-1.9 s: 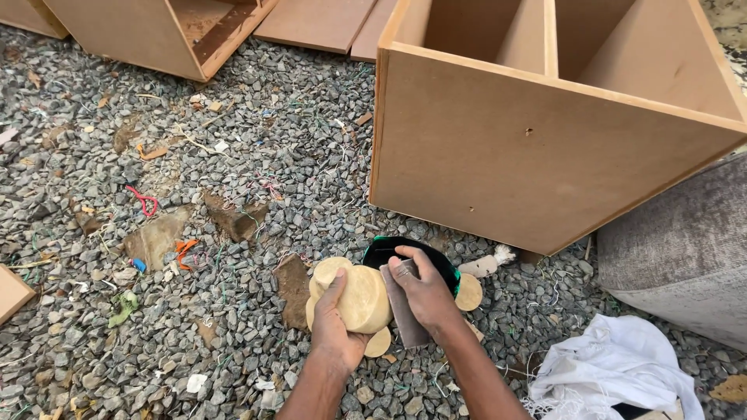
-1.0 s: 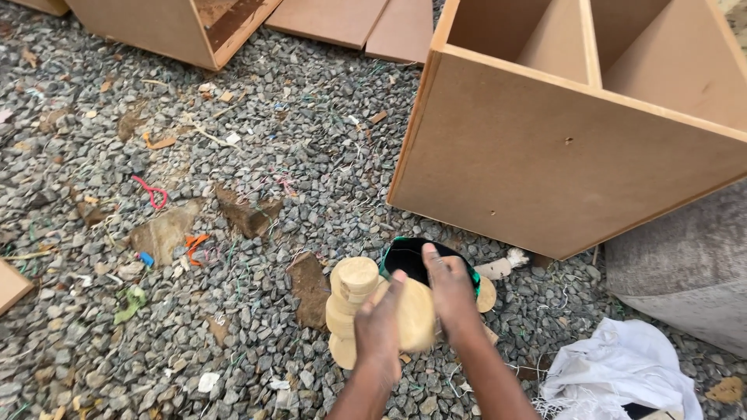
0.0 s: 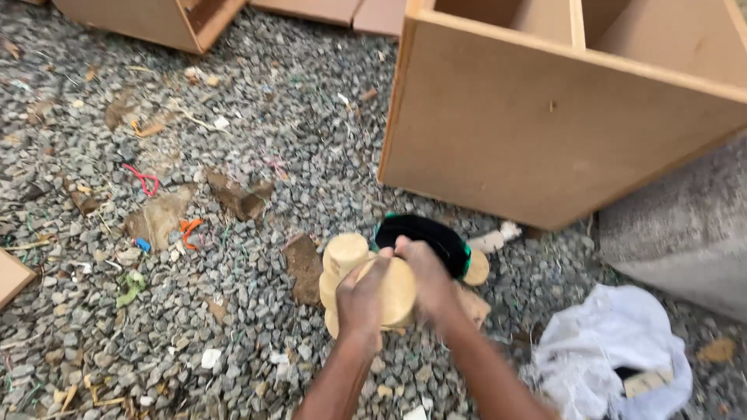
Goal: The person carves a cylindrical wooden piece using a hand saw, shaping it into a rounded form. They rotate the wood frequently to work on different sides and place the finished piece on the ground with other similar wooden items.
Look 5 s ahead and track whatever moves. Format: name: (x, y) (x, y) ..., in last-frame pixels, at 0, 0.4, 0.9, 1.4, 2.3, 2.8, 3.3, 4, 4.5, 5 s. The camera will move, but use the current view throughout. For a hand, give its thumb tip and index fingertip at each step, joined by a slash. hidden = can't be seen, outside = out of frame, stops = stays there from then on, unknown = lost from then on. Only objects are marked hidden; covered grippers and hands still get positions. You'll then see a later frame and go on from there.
round wooden block: (389, 292) (407, 298) (384, 278) (412, 310) (412, 298) (385, 290) (391, 293) (365, 271) (405, 303) (384, 299)
piece of sandpaper: hidden hidden hidden hidden (436, 275) hidden hidden hidden (429, 269) (425, 286)
left hand: (388, 253)/(382, 260) (408, 263)/(400, 263) (383, 242)/(383, 252) (425, 272)/(418, 268) (420, 262)/(407, 262) (385, 257)/(378, 264) (393, 260)/(385, 262) (351, 250)/(364, 259) (414, 270)/(407, 263) (391, 257)/(388, 255)
right hand: (401, 239)/(399, 264) (402, 242)/(383, 248) (403, 252)/(393, 240) (424, 247)/(407, 251) (451, 232)/(403, 249) (392, 253)/(384, 244) (409, 258)/(389, 255) (356, 273)/(376, 248) (425, 235)/(402, 235) (391, 254)/(377, 248)

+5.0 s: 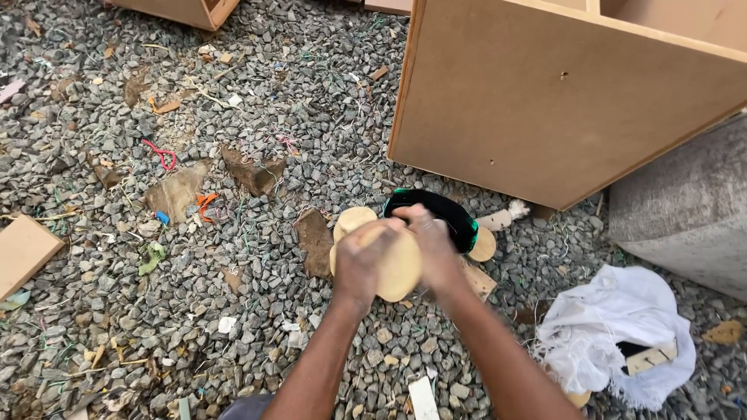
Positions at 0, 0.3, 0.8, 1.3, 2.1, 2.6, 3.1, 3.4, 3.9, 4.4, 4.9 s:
round wooden block: (391, 264) (390, 261) (397, 257) (405, 280) (380, 250) (387, 260) (387, 269) (387, 242) (363, 232) (398, 266) (405, 280)
piece of sandpaper: (431, 255) (427, 266) (432, 262) (420, 265) (403, 269) (403, 269) (403, 269) (403, 269) (417, 259) (432, 249) (427, 257)
left hand: (398, 223)/(396, 224) (359, 217)/(385, 221) (394, 211)/(390, 220) (420, 243)/(419, 248) (359, 232)/(395, 240) (375, 224)/(384, 228) (381, 218)/(389, 234) (356, 216)/(381, 233) (349, 202)/(363, 231) (400, 231)/(405, 231) (404, 249)/(411, 245)
right hand: (398, 222)/(385, 217) (388, 248)/(401, 224) (447, 191)/(411, 206) (422, 205)/(400, 212) (396, 224)/(409, 218) (399, 204)/(390, 216) (387, 225)/(380, 227) (387, 233)/(403, 214) (351, 246)/(375, 238) (434, 200)/(405, 204) (418, 222)/(403, 213)

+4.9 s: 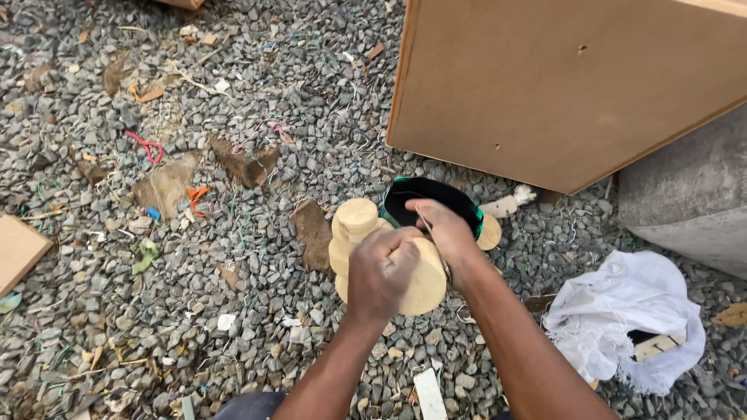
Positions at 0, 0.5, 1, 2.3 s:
round wooden block: (414, 276) (389, 259) (404, 266) (428, 280)
left hand: (413, 244)/(420, 238) (378, 227)/(399, 239) (395, 214)/(412, 227) (442, 238)/(446, 243)
right hand: (426, 212)/(410, 203) (395, 208)/(392, 212) (395, 216)/(401, 215) (442, 202)/(432, 207)

